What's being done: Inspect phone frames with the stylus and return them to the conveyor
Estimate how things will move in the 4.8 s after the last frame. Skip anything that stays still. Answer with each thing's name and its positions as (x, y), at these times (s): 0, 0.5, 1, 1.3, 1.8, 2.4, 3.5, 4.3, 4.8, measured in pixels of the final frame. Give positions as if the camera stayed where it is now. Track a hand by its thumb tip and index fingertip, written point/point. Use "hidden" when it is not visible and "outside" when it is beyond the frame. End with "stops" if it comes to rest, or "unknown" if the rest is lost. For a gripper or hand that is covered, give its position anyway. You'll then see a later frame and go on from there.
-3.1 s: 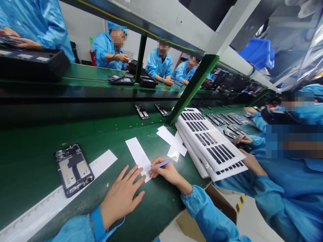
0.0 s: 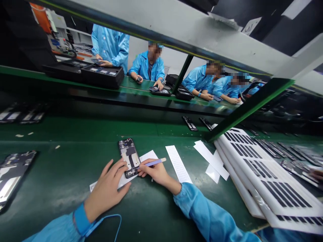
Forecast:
purple stylus tweezers: (153, 163) (152, 164) (151, 164) (151, 165) (148, 165) (128, 169) (188, 163) (201, 179) (201, 180)
black phone frame: (130, 157) (130, 157) (130, 157) (130, 157) (130, 157) (123, 157) (153, 120) stops
left hand: (127, 181)/(129, 169) (127, 182)/(130, 170) (127, 182)/(134, 174) (128, 183)/(129, 174) (128, 183)/(129, 175) (85, 178)/(84, 166) unknown
right hand: (140, 167)/(139, 167) (139, 168)/(138, 168) (138, 167)/(138, 166) (137, 169)/(138, 170) (138, 167)/(138, 168) (121, 171)/(126, 161) (183, 153)/(177, 152) (190, 177)/(189, 180) (190, 180)/(188, 181)

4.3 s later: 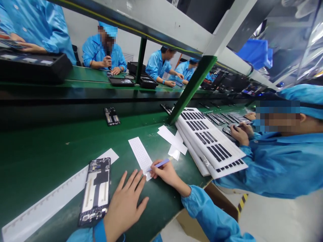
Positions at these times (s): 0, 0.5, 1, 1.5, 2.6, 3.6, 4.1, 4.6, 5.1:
purple stylus tweezers: (161, 164) (161, 165) (162, 164) (163, 165) (114, 158) (114, 151) (101, 156) (100, 157) (106, 161)
left hand: (147, 196)/(149, 177) (146, 196)/(148, 177) (147, 196)/(148, 178) (148, 195)/(148, 178) (96, 187)/(91, 171) (36, 219)/(47, 192) (78, 201)/(83, 181) stops
right hand: (150, 167)/(152, 169) (151, 169)/(151, 170) (151, 167)/(151, 169) (152, 168)/(151, 169) (99, 167)/(99, 168) (98, 154)/(102, 156) (84, 167)/(89, 167) (84, 168)/(87, 168) (87, 171)/(93, 170)

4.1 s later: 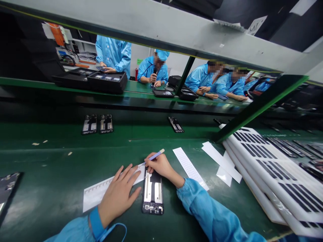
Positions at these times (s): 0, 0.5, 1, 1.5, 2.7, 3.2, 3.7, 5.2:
purple stylus tweezers: (155, 155) (154, 156) (163, 161) (182, 213) (178, 214) (176, 214) (175, 213) (187, 121)
black phone frame: (153, 189) (153, 189) (153, 189) (153, 189) (153, 189) (153, 189) (153, 189) (180, 119)
black phone frame: (106, 123) (106, 123) (106, 123) (106, 123) (106, 123) (106, 123) (106, 123) (134, 121)
left hand: (138, 187)/(141, 172) (138, 187)/(141, 172) (138, 187)/(141, 172) (143, 223)/(154, 210) (142, 222)/(155, 209) (142, 223)/(151, 212) (143, 223)/(151, 213) (143, 124)/(138, 118)
right hand: (144, 160)/(146, 162) (144, 162)/(144, 163) (151, 165)/(150, 165) (166, 207)/(162, 207) (162, 207)/(158, 209) (160, 210)/(158, 209) (160, 209)/(157, 211) (179, 126)/(187, 123)

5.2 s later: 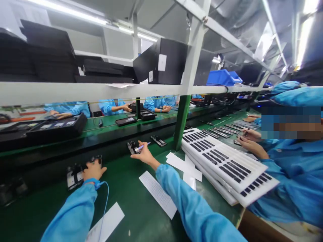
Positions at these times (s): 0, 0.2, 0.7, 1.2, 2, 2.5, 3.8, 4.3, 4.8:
purple stylus tweezers: (142, 147) (162, 162) (187, 196) (187, 190) (188, 189) (163, 195) (121, 208) (117, 206) (117, 206)
black phone frame: (134, 148) (143, 149) stops
black phone frame: (95, 166) (97, 172) (130, 229) (131, 240) stops
left hand: (105, 165)/(98, 161) (102, 182)/(101, 172) outside/(153, 217) (180, 235)/(176, 207) (180, 235)/(176, 208) outside outside/(103, 236) outside/(97, 239) outside/(97, 237)
right hand: (135, 154)/(144, 148) (158, 154)/(154, 163) (178, 196)/(176, 195) (176, 190)/(178, 195) (177, 191)/(177, 194) (150, 193)/(151, 196) (108, 214)/(111, 215) (101, 219)/(105, 221) (100, 219)/(104, 219)

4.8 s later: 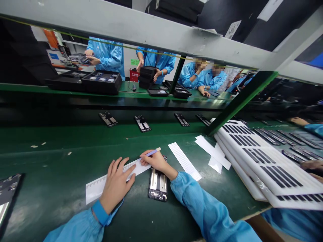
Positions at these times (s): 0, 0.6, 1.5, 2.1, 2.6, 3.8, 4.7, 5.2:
purple stylus tweezers: (151, 153) (152, 153) (166, 158) (182, 198) (181, 197) (185, 196) (171, 159) (175, 117)
black phone frame: (158, 180) (158, 180) (158, 180) (158, 180) (158, 180) (158, 180) (166, 148) (178, 118)
left hand: (132, 173)/(135, 165) (131, 173)/(135, 166) (133, 176)/(138, 168) (147, 208)/(156, 195) (147, 207)/(158, 194) (148, 208)/(153, 195) (139, 203)/(146, 197) unknown
right hand: (140, 156)/(140, 158) (140, 156)/(140, 158) (153, 158)/(152, 160) (167, 191)/(164, 194) (167, 191)/(164, 195) (172, 187)/(168, 189) (170, 158)/(168, 148) (172, 118)/(176, 117)

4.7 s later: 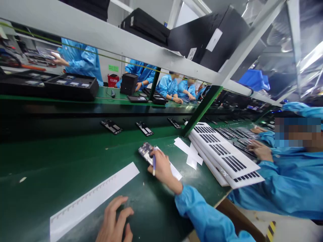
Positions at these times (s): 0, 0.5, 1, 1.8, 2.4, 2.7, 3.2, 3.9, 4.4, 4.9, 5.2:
purple stylus tweezers: (154, 165) (155, 123) (150, 139) (193, 170) (191, 167) (192, 168) (194, 168) (154, 160) (152, 161) (132, 164) (131, 164)
black phone frame: (149, 154) (158, 123) (170, 125) stops
black phone frame: (144, 128) (144, 128) (139, 134) (142, 178) (144, 179) stops
right hand: (153, 163)/(151, 153) (153, 124)/(156, 123) (142, 142)/(147, 138) (185, 163)/(181, 163) (183, 167)/(181, 169) (183, 167)/(182, 169) (185, 167)/(183, 169) (143, 160)/(144, 162) (143, 162)/(143, 164) (123, 169)/(123, 170) (123, 172)/(121, 172)

